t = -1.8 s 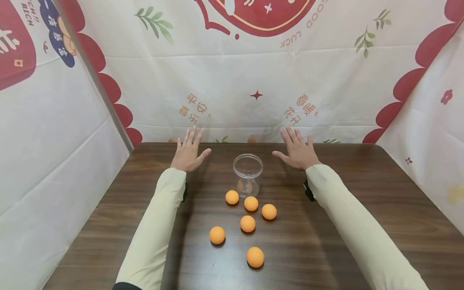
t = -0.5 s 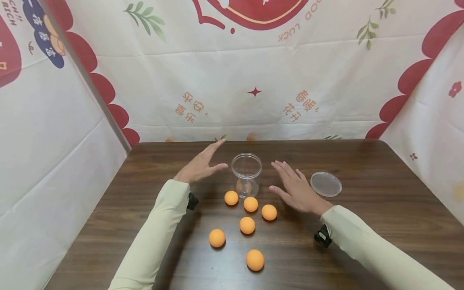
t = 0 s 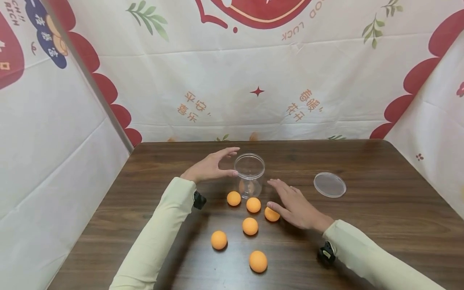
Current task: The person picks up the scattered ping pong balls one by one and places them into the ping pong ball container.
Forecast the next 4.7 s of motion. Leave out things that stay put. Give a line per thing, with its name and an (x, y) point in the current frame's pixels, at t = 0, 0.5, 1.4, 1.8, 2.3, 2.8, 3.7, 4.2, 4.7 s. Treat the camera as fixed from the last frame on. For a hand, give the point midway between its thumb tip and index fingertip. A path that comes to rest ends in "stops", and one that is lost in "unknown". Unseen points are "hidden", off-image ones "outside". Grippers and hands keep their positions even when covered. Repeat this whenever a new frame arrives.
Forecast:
orange ping pong ball: (272, 213) (272, 213) (274, 217) (276, 219) (279, 211) (277, 193) (264, 165) (255, 163) (254, 164)
right hand: (275, 192) (272, 203) (272, 218) (275, 221) (279, 213) (277, 198) (265, 169) (257, 166) (255, 167)

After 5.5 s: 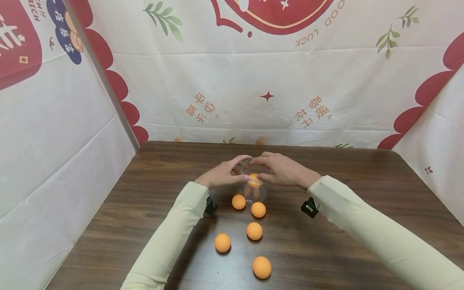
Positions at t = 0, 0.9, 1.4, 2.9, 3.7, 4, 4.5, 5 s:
orange ping pong ball: (258, 209) (258, 209) (258, 209) (258, 209) (258, 212) (261, 215) (263, 216) (265, 217)
right hand: (261, 171) (264, 174) (271, 178) (266, 207) (261, 215) (262, 219) (263, 221) (265, 221)

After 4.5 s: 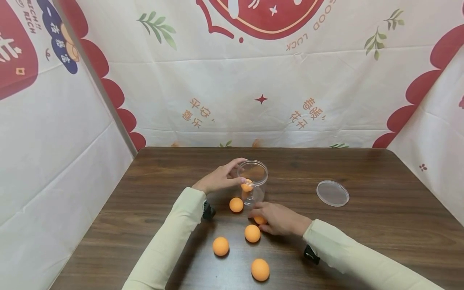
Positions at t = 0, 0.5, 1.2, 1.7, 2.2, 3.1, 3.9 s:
orange ping pong ball: (260, 218) (262, 218) (265, 207) (267, 194) (269, 185) (259, 170) (259, 171)
right hand: (261, 223) (263, 222) (265, 210) (267, 200) (269, 190) (258, 175) (258, 174)

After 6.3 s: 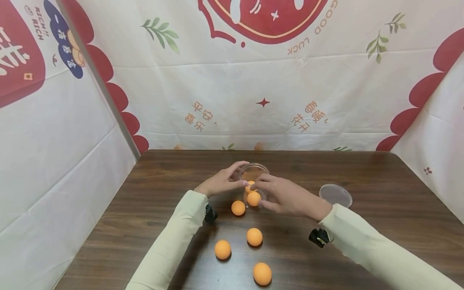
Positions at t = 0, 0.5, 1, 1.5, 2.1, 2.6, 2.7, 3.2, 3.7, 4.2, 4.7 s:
orange ping pong ball: (254, 237) (254, 237) (254, 237) (254, 237) (256, 238) (259, 226) (260, 224) (264, 204) (268, 189) (269, 180) (265, 174)
right hand: (262, 197) (258, 218) (255, 233) (256, 241) (256, 244) (260, 230) (260, 228) (264, 209) (269, 193) (269, 184) (264, 179)

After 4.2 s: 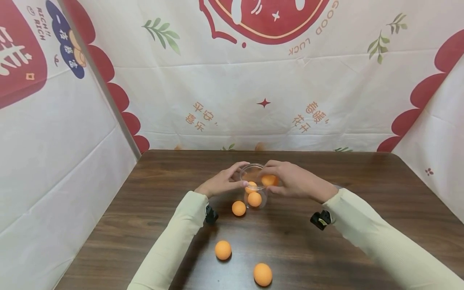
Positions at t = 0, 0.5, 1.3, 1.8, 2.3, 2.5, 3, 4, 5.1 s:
orange ping pong ball: (270, 180) (265, 175) (261, 176) (261, 176) (261, 186) stops
left hand: (257, 173) (257, 173) (256, 173) (256, 173) (256, 173) (256, 173) (256, 173) (257, 173) (247, 199)
right hand: (269, 184) (265, 179) (261, 179) (262, 178) (262, 177) (264, 175) (267, 175) stops

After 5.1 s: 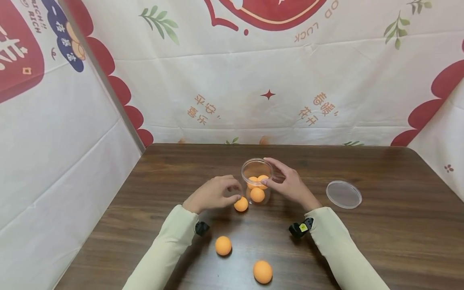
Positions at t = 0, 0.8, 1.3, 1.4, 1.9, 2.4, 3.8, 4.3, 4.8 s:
orange ping pong ball: (241, 204) (241, 204) (241, 205) (242, 206) (239, 209) (238, 210) (246, 171) (250, 168) (250, 169)
left hand: (248, 195) (253, 207) (254, 210) (253, 211) (252, 214) (251, 213) (258, 174) (264, 171) (264, 171)

